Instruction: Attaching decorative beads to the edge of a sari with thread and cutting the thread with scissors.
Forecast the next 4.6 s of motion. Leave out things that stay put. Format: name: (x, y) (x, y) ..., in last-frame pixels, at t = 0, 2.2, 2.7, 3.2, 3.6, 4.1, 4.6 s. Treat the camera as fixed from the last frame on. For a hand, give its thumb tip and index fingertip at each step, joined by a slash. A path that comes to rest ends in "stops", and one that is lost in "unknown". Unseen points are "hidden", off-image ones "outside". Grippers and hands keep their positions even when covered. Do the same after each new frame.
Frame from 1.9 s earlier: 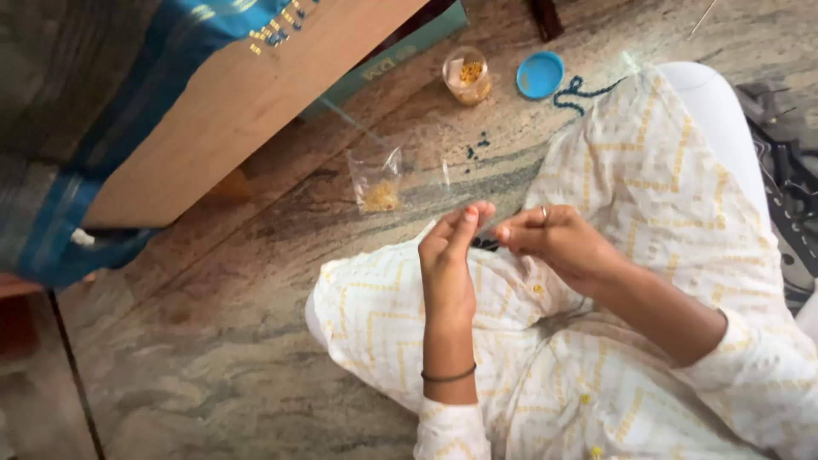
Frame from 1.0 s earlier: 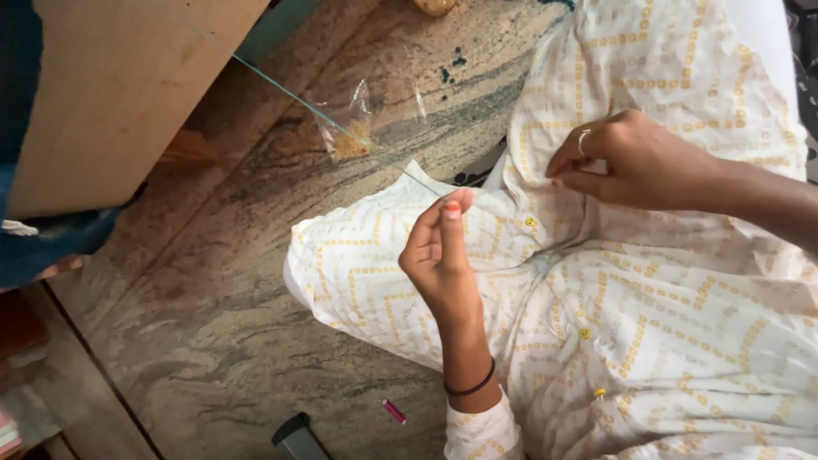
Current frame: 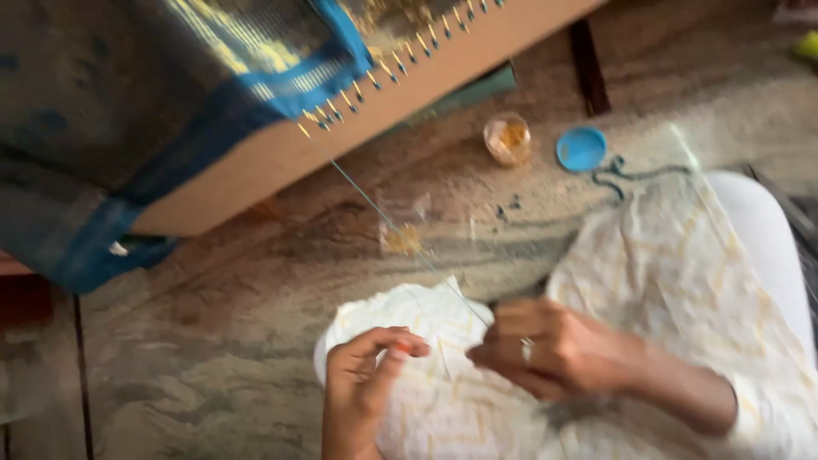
blue thread: (399, 234) hidden hidden (414, 255) (393, 209) (422, 211) (423, 212)
left hand: (417, 341)/(425, 346) (495, 146)/(491, 134) (520, 161)/(505, 164) (525, 155)/(518, 151) (477, 234)/(486, 221) (447, 295)/(462, 274) (445, 301)/(462, 282)

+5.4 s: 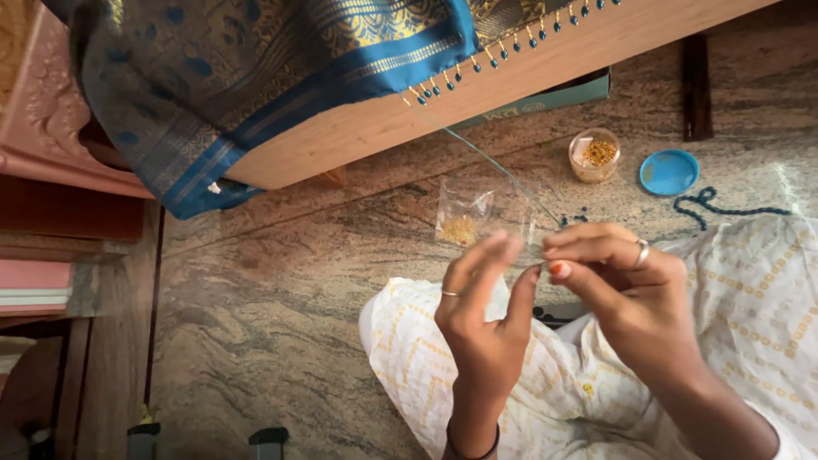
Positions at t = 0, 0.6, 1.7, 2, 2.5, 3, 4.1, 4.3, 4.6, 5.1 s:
blue thread: (495, 165) (496, 194) (503, 196) (498, 198) (493, 194) (494, 189) (504, 181) (507, 180) (513, 175) (509, 168)
thin sewing needle: (537, 261) hidden (590, 328) (586, 332) (586, 327) hidden hidden hidden hidden hidden
left hand: (526, 271)/(516, 247) (585, 337)/(603, 330) (575, 314)/(582, 309) (572, 315)/(575, 318) (568, 323)/(571, 327) (576, 332)/(571, 335) (583, 331)/(575, 337) (586, 330)/(579, 337) (544, 318)/(546, 307) (571, 296)/(573, 289)
right hand: (561, 272)/(555, 259) (615, 337)/(620, 326) (605, 344)/(610, 337) (599, 349)/(604, 343) (606, 348)/(606, 333) (587, 329)/(573, 320) (574, 307)/(569, 302) (580, 302)/(579, 301) (590, 297)/(592, 301) (596, 309)/(597, 312)

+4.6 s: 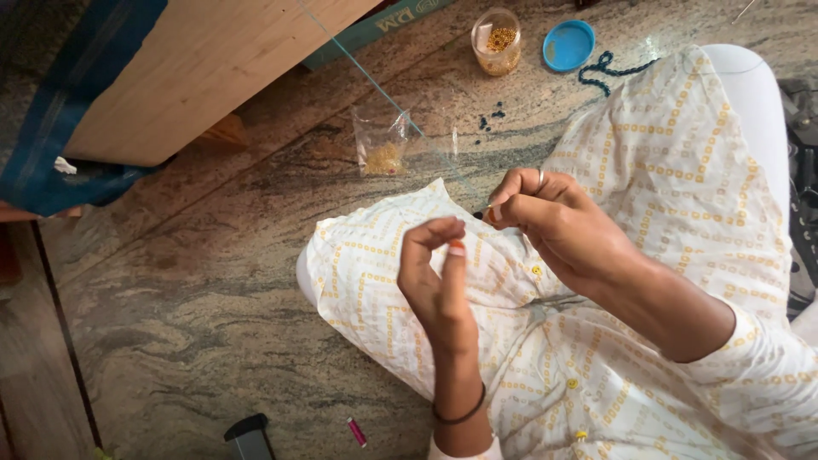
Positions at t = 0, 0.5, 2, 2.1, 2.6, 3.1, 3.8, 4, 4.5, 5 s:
blue thread: (394, 106) (387, 99) (382, 109) (393, 107) (398, 108) (396, 109) (385, 110) (380, 108) (369, 82) (398, 90)
left hand: (460, 245)/(459, 234) (480, 216)/(482, 209) (477, 215)/(469, 185) (484, 224)/(477, 197) (510, 241)/(510, 228) (448, 218)/(449, 197) (406, 151)/(416, 145) (402, 154)/(412, 150) (463, 188)/(468, 186) (466, 198)/(468, 197)
right hand: (499, 212)/(501, 215) (508, 223)/(509, 225) (538, 253)/(529, 252) (542, 253)/(534, 254) (544, 255)/(538, 256) (544, 256)/(537, 258) (535, 260)/(529, 263) (546, 255)/(540, 257) (465, 165)/(456, 158) outside

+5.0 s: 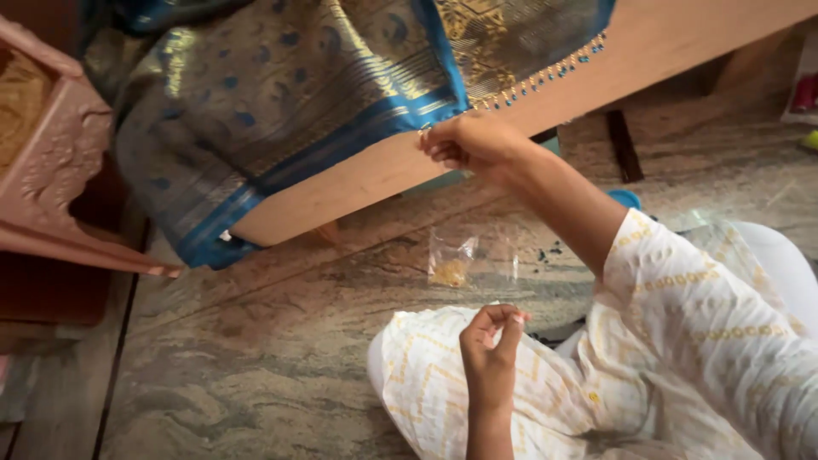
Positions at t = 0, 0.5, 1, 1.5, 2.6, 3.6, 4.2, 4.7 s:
blue thread: (476, 227) (463, 230) (466, 221) (448, 226) (481, 225) (489, 230) (506, 247) (499, 246)
left hand: (519, 316)/(521, 316) (520, 329)/(522, 333) (507, 352)/(509, 355) (478, 310)/(486, 314) (538, 325)/(544, 324) (551, 319)/(558, 321) (546, 325)/(551, 326) (545, 325)/(554, 326)
right hand: (429, 142)/(425, 149) (506, 240)/(495, 236) (542, 356)/(516, 334) (570, 321)/(564, 320) (583, 349)/(587, 342) (580, 346)/(583, 337) (579, 332)/(577, 329) (584, 347)/(571, 334)

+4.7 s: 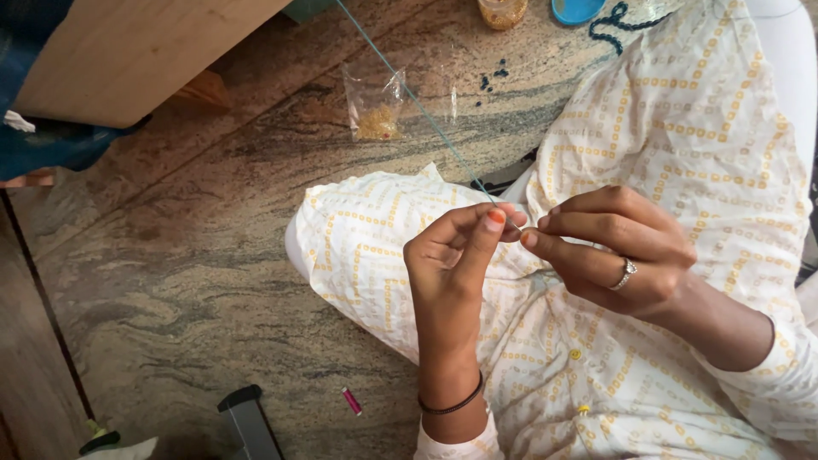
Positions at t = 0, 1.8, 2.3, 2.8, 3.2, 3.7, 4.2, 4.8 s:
blue thread: (422, 109) (327, 89) (329, 88) (319, 69) (317, 84) (311, 79) (320, 88) (324, 88)
large black-handled scissors: hidden hidden hidden outside (571, 252) (558, 243) (461, 112) (452, 19)
left hand: (495, 218)/(507, 213) (426, 249)/(435, 245) (412, 257)/(423, 252) (395, 255)/(407, 252) (387, 257)/(402, 255) (392, 257)/(407, 254) (403, 254)/(416, 254) (402, 258)/(414, 256)

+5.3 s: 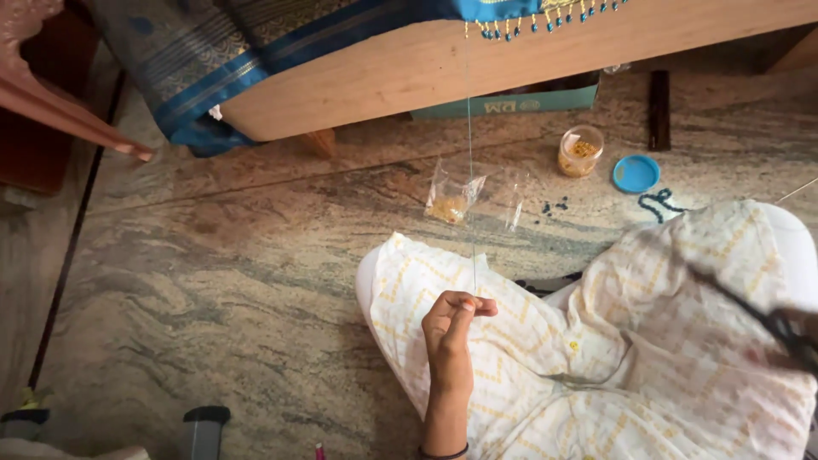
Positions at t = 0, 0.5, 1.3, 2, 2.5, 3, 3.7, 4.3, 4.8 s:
blue thread: (470, 164) (475, 167) (505, 127) (501, 146) (502, 150) (501, 156) (510, 154) (506, 158) (504, 151)
large black-handled scissors: (630, 342) (638, 429) (585, 385) stops
left hand: (469, 303)/(477, 305) (488, 308)/(493, 312) (393, 293)/(392, 288) (462, 75)/(473, 71) (468, 72)/(474, 72) (470, 67)/(475, 68) (426, 64)/(429, 67) (466, 58)/(472, 62) (475, 79)/(479, 80)

